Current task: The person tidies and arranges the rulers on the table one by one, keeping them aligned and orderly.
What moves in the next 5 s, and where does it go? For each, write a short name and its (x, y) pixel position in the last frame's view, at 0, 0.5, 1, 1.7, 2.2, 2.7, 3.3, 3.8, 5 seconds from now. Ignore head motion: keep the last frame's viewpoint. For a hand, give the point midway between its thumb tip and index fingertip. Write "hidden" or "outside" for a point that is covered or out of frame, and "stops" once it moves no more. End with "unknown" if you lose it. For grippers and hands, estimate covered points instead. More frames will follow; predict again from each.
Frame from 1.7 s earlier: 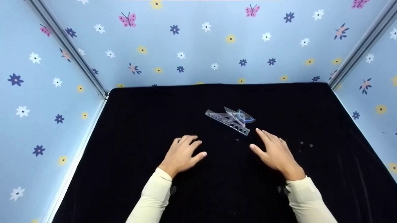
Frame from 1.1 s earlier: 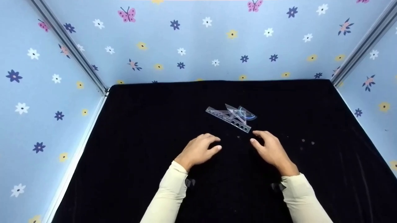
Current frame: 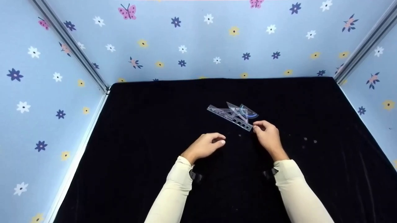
left hand: (220, 137) (218, 133) (220, 130) (220, 124) (217, 119) (215, 117) (209, 112) (207, 109) (207, 109)

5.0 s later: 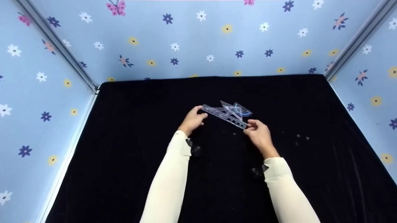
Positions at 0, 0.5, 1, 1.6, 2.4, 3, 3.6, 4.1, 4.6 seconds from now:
clear straight stencil ruler: (224, 116) (225, 117) (226, 117) (226, 120) (226, 120) (226, 121) (226, 123) (224, 125) (220, 127)
left hand: (201, 108) (197, 105) (194, 106) (195, 107) (196, 109) (196, 111) (196, 113) (194, 114) (190, 116)

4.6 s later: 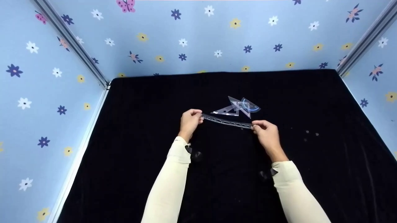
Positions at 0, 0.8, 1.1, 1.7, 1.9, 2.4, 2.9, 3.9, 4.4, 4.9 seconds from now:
clear straight stencil ruler: (227, 122) (224, 125) (221, 125) (217, 125) (215, 126) (211, 129) (208, 131) (203, 132) (200, 134) (198, 135)
left hand: (198, 110) (195, 110) (194, 110) (191, 110) (190, 111) (189, 112) (186, 112) stops
right hand: (249, 122) (244, 127) (241, 128) (236, 131) (233, 133) (227, 138) (221, 141) (210, 145) (207, 146) (204, 148)

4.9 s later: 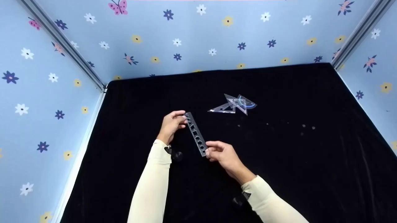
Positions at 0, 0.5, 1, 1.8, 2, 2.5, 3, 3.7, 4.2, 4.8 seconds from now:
clear straight stencil ruler: (196, 134) (195, 135) (194, 136) (192, 136) (191, 136) (191, 135) (190, 135) (190, 136) (188, 136) (186, 137)
right hand: (202, 146) (200, 148) (198, 149) (195, 150) (193, 150) (192, 150) (192, 150) (192, 150) (190, 150) (187, 151)

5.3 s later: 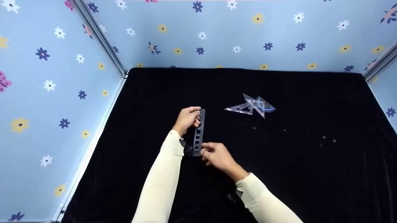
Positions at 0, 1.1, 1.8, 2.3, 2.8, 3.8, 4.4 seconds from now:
clear straight stencil ruler: (199, 132) (206, 130) (198, 121) stops
left hand: (195, 107) (195, 108) (195, 106) (205, 105) (210, 107) (219, 108) (222, 109)
right hand: (197, 146) (197, 147) (201, 147) (214, 141) (228, 133) (242, 123) (247, 120)

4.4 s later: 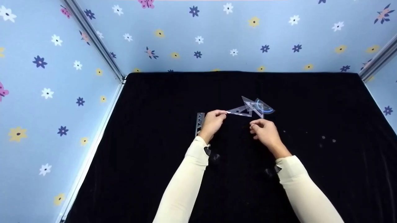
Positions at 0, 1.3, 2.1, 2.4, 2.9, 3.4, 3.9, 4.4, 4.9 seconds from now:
right hand: (246, 122) (247, 115) (246, 115) (246, 115) (246, 117) (248, 116) stops

